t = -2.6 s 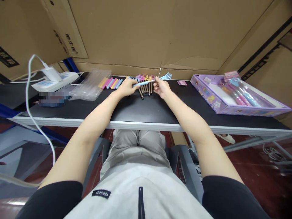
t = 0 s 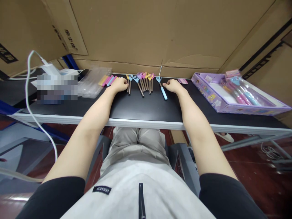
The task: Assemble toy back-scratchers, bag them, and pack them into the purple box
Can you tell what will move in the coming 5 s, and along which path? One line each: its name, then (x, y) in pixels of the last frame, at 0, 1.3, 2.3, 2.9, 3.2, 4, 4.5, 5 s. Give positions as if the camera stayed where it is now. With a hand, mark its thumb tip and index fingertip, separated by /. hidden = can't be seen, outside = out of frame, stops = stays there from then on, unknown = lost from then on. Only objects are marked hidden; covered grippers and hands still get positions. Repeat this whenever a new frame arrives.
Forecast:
blue telescopic back-scratcher: (162, 88) (162, 88) (162, 83) (159, 77) (155, 77) (159, 71) (160, 71) (153, 74)
left hand: (126, 85)/(127, 87) (140, 86)/(133, 85) (143, 82)/(141, 86) (147, 85)/(144, 89) (144, 83)/(141, 87) (131, 74)/(132, 76) (127, 76)/(128, 77) (140, 78)/(140, 80)
right hand: (163, 85)/(165, 88) (159, 88)/(162, 91) (159, 82)/(161, 84) (151, 72)/(154, 78) (162, 65)/(164, 74) (185, 67)/(185, 71) (188, 56)/(185, 70) (157, 62)/(161, 75)

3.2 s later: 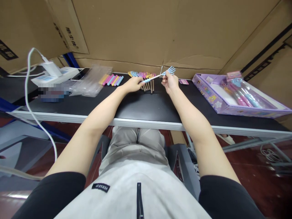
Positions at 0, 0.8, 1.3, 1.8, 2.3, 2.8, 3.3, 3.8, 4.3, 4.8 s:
blue telescopic back-scratcher: (156, 77) (160, 71) (161, 71) (154, 74) (161, 67) (162, 70) (155, 72) (159, 68) (162, 70) (158, 73)
left hand: (144, 83)/(142, 86) (131, 74)/(132, 75) (127, 76)/(128, 77) (141, 78)/(140, 80) (128, 73)/(128, 74) (130, 76)/(131, 77) (140, 77)/(140, 78) (131, 72)/(131, 74) (125, 72)/(125, 73) (145, 82)/(141, 85)
right hand: (163, 65)/(165, 74) (186, 67)/(186, 71) (189, 56)/(186, 70) (158, 62)/(162, 75) (189, 53)/(187, 68) (190, 60)/(186, 71) (161, 61)/(163, 74) (181, 56)/(178, 69) (194, 65)/(191, 71) (166, 59)/(166, 71)

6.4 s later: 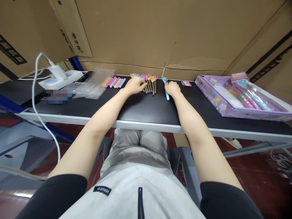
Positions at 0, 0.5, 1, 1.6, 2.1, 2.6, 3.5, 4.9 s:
clear plastic bag: hidden hidden hidden hidden hidden (99, 83) (109, 72) (125, 82)
left hand: (145, 84)/(142, 88) (119, 72)/(107, 69) (106, 81)/(88, 75) (97, 80)/(90, 77) (99, 82)/(93, 77) (105, 79)/(97, 78) (107, 52)/(109, 52) (142, 84)/(147, 81)
right hand: (166, 83)/(168, 86) (168, 82)/(167, 87) (168, 83)/(166, 89) (167, 83)/(167, 89) (167, 84)/(166, 89) (167, 84)/(166, 89) (160, 75)/(162, 72) (145, 83)/(151, 84)

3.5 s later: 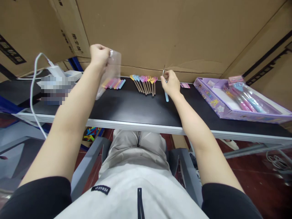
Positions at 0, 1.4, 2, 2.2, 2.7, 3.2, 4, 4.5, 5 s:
clear plastic bag: (109, 73) (125, 83) (130, 85) (130, 85) (137, 81) (137, 83) (129, 85) stops
left hand: (108, 53)/(109, 53) (142, 86)/(147, 82) (139, 86)/(145, 81) (139, 85)/(147, 81) (130, 84)/(139, 77) (130, 84)/(138, 78) (144, 89)/(145, 87) (135, 87)/(136, 86) (135, 87)/(136, 87)
right hand: (160, 77)/(162, 74) (145, 84)/(151, 86) (148, 88)/(150, 87) (148, 88)/(154, 87) (152, 84)/(159, 84) (154, 84)/(152, 77) (149, 87)/(146, 87) (165, 93)/(167, 91) (164, 92)/(168, 90)

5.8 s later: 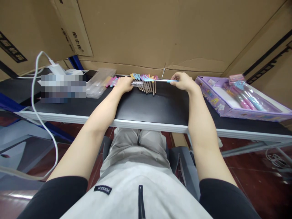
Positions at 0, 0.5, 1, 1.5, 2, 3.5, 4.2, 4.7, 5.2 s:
blue telescopic back-scratcher: (159, 80) (157, 84) (152, 85) (152, 86) (144, 87) (131, 84) (140, 75) (146, 82) (154, 86)
clear plastic bag: (129, 83) (129, 83) (129, 83) (129, 83) (130, 84) (129, 83) (139, 73) (146, 82) (153, 86)
right hand: (169, 83)/(170, 82) (166, 86)/(168, 84) (159, 90)/(162, 87) (160, 91)/(165, 89) (154, 91)/(158, 89) (146, 93)/(152, 92) (145, 93)/(151, 95) (153, 73)/(155, 80) (156, 83)/(154, 86)

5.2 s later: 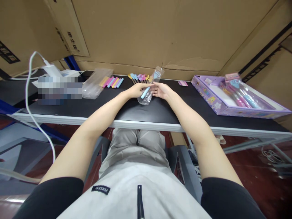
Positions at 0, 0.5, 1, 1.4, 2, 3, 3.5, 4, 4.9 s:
blue telescopic back-scratcher: (151, 85) (151, 85) (155, 84) (148, 87) (142, 85) (137, 85) stops
clear plastic bag: (151, 85) (151, 85) (155, 84) (148, 87) (143, 84) (139, 84) stops
small pink label card: (182, 83) (182, 83) (182, 83) (182, 83) (182, 83) (183, 83) (183, 83) (183, 82) (181, 66)
left hand: (148, 94)/(154, 87) (149, 95)/(153, 84) (142, 86)/(149, 88) (147, 91)/(148, 86) (135, 88)/(142, 80) unknown
right hand: (153, 83)/(151, 85) (154, 84)/(152, 84) (157, 85)/(154, 83) (150, 88)/(148, 85) (150, 85)/(147, 84) (176, 80)/(173, 78) (183, 86)/(191, 84) (185, 84)/(186, 82) (183, 69)/(180, 70)

